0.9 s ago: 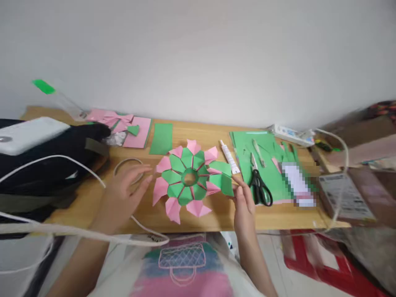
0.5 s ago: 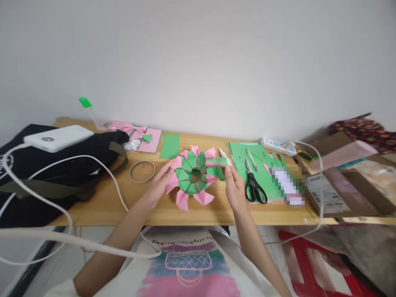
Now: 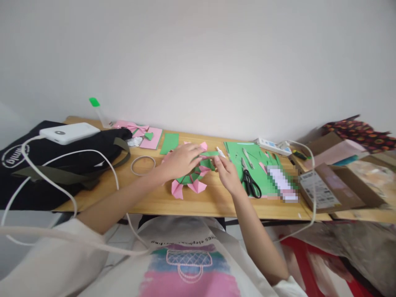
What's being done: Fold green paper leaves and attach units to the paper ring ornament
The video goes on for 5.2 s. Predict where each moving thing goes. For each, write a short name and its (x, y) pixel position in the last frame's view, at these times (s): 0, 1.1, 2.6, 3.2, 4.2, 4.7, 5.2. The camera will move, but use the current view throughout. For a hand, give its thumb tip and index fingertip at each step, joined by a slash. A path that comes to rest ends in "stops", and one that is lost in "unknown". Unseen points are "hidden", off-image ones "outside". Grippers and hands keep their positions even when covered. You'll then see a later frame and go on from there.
pink and green paper ring ornament: (192, 171) (185, 167) (184, 167) (184, 169) (185, 166) stops
right hand: (214, 156)/(206, 161) (206, 170)/(202, 163) (197, 155)/(195, 150) (198, 157)/(193, 151) (197, 153)/(194, 147) (198, 154)/(195, 149) (199, 155)/(197, 149)

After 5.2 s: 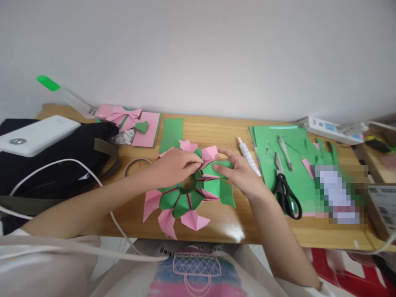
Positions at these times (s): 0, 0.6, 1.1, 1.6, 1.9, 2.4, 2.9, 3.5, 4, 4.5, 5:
thin roll of double-sided tape: (138, 171) (138, 171) (138, 171) (135, 172) (133, 173) (129, 268) (158, 269) (191, 270) (211, 287) (213, 279) (209, 274)
right hand: (212, 166)/(209, 150) (215, 167)/(214, 153) (218, 163)/(216, 153) (238, 166)/(235, 161) (251, 173)/(251, 167) (159, 276)/(148, 249) (182, 278)/(179, 293) (206, 283)/(221, 253) (238, 265)/(230, 276) (246, 268)/(259, 277) unknown

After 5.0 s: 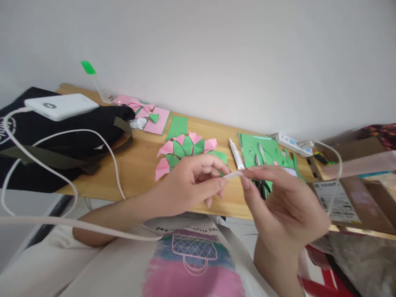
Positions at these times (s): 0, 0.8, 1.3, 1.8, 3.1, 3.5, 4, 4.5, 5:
thin roll of double-sided tape: (217, 182) (212, 176) (211, 179) hidden (136, 150) stops
short white tape strip: (234, 175) (223, 173) (223, 177) (167, 126) (213, 164) (216, 177) (215, 198) (213, 191) (215, 186)
left hand: (227, 181)/(230, 181) (219, 175)/(226, 177) (221, 177)/(219, 190) (163, 136)/(167, 135) (210, 169)/(215, 169) (207, 177)/(215, 182) (214, 194)/(209, 201) (211, 186)/(208, 191) (210, 180)/(212, 187)
right hand: (245, 181)/(249, 172) (234, 178)/(229, 178) (232, 182)/(227, 183) unknown

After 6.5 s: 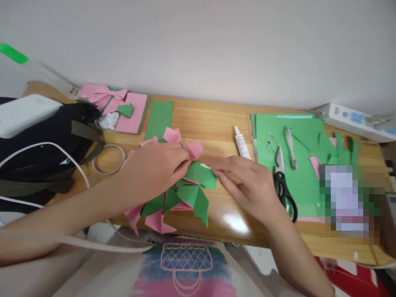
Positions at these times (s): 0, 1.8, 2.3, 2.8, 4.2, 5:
pink and green paper ring ornament: (168, 178) (170, 189) (172, 188) (171, 188) (168, 193) (167, 194)
short white tape strip: (207, 167) (200, 194) (204, 194) (201, 194) (194, 200) (194, 200)
left hand: (186, 160)/(180, 170) (181, 195)/(188, 193) (191, 202)/(194, 193) (194, 201)/(197, 195) (190, 205)/(197, 198) (189, 206)/(197, 199)
right hand: (218, 171)/(212, 173) (211, 198)/(208, 201) (215, 201)/(213, 202) (218, 205)/(214, 207) (206, 202)/(202, 207) (204, 203)/(200, 201)

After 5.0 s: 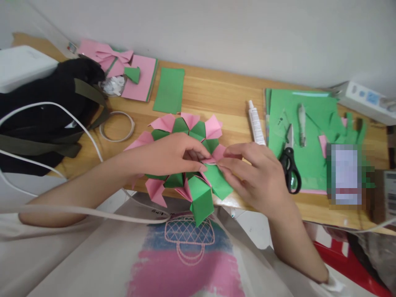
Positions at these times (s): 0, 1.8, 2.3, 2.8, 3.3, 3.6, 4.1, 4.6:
short white tape strip: (211, 163) (224, 231) (219, 197) (219, 173) (222, 173) (225, 175) (226, 181) (224, 171)
left hand: (207, 168)/(212, 165) (213, 211)/(219, 211) (214, 191)/(214, 188) (213, 164)/(207, 175) (216, 167)/(213, 174) (218, 172)/(216, 175) (217, 178)/(218, 180) (210, 168)/(215, 170)
right hand: (223, 165)/(218, 164) (230, 214)/(225, 226) (225, 200)/(224, 204) (226, 182)/(227, 177) (228, 177)/(227, 180) (233, 180)/(230, 181) (234, 186)/(235, 188) (243, 185)/(236, 183)

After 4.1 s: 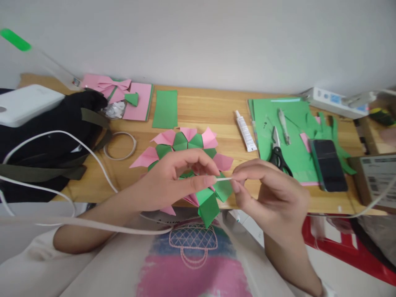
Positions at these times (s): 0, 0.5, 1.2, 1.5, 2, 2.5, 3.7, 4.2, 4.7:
short white tape strip: (224, 179) (222, 173) (226, 181) (226, 182) (226, 184) (226, 188) (227, 184) (224, 194) (228, 196)
left hand: (216, 178)/(218, 179) (209, 171)/(214, 172) (215, 179)/(219, 186) (217, 181)/(217, 186) (215, 180)/(218, 186) (215, 181)/(217, 180) (216, 186)/(220, 190) (198, 193)/(205, 208) (198, 190)/(212, 207)
right hand: (232, 183)/(232, 184) (240, 183)/(234, 182) (237, 194)/(233, 193) (237, 194)/(231, 191) (233, 192)/(231, 191) (235, 189)/(237, 193) (232, 189)/(234, 188) (244, 194)/(240, 190) (229, 195)/(234, 201)

